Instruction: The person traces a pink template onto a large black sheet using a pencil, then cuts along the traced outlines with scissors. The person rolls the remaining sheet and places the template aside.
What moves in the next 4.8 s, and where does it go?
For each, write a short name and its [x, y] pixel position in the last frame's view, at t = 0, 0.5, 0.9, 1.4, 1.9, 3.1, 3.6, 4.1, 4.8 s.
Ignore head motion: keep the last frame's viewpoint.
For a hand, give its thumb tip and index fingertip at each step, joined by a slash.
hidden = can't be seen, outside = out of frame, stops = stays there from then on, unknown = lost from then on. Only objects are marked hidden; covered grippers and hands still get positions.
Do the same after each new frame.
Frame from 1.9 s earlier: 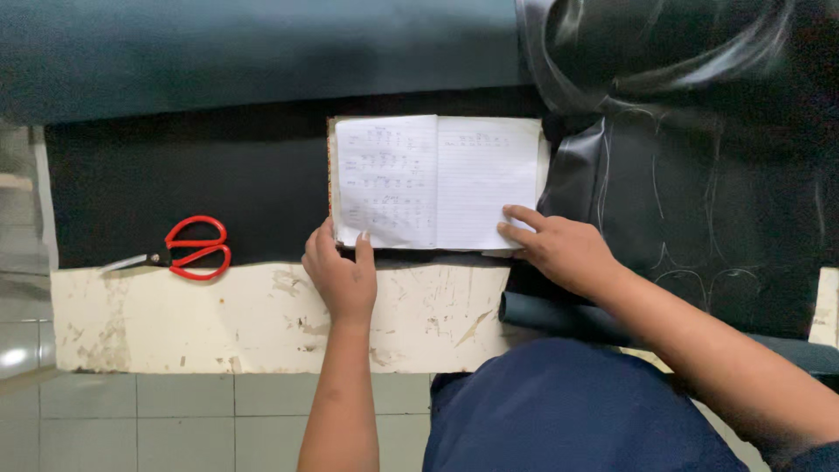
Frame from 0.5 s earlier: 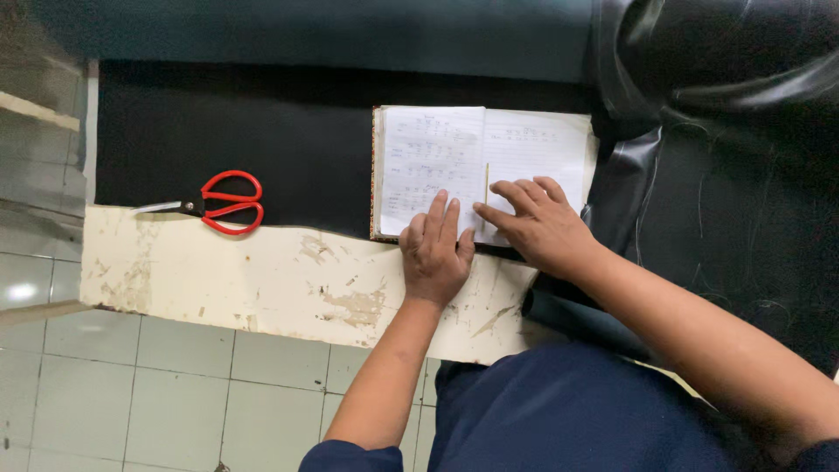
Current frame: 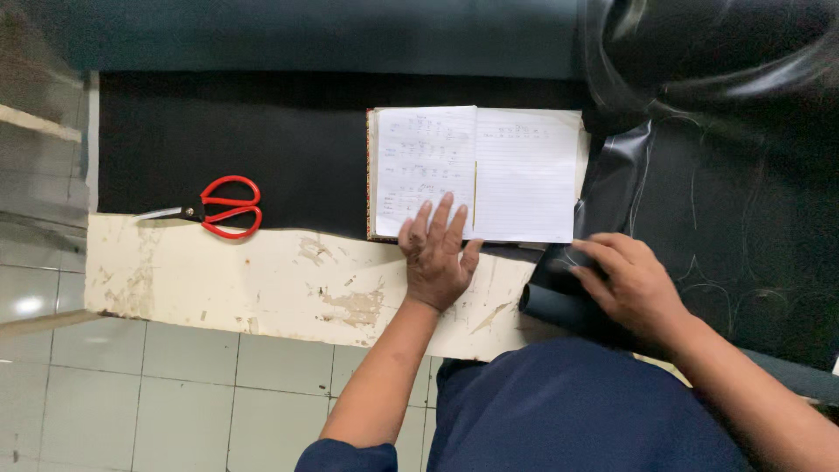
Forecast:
black sheet with traced outlines and teal backing: [714, 216] [711, 237] [715, 236] [731, 244] [730, 232] [711, 171] hidden hidden hidden
left hand: [482, 242]/[464, 209] [554, 338]/[555, 304] [551, 329]/[541, 303] [544, 345]/[549, 310] [554, 338]/[538, 312] [542, 317]/[538, 280] [539, 307]/[536, 287] [544, 303]/[540, 282] [560, 319]/[565, 320]
right hand: [580, 276]/[580, 246] [702, 376]/[714, 337] [715, 379]/[726, 343] [711, 376]/[717, 350] [732, 372]/[730, 345] [707, 301]/[711, 269] outside unknown

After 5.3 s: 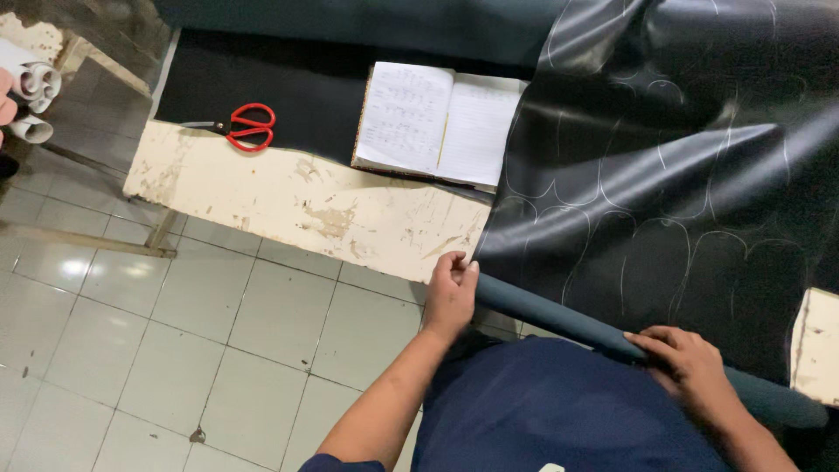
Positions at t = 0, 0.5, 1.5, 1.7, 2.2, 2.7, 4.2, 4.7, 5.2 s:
black sheet with traced outlines and teal backing: [662, 203] [668, 199] [671, 157] [672, 156] [661, 161] [653, 159] hidden hidden hidden
black sheet with traced outlines and teal backing: hidden hidden hidden hidden hidden hidden hidden [726, 181] [722, 203]
left hand: [474, 267]/[466, 258] [488, 284]/[476, 250] [476, 245]/[473, 234] [487, 239]/[483, 211] [513, 232]/[503, 208] [510, 227]/[500, 204] [509, 225]/[498, 195] [515, 266]/[510, 242] [513, 235]/[511, 201]
right hand: [651, 371]/[626, 334] [632, 352]/[636, 319] [632, 276]/[641, 250] [629, 276]/[646, 239] [629, 287]/[654, 251] [623, 268]/[636, 242] [759, 226]/[761, 200] [732, 329]/[730, 304] [698, 323]/[700, 292]

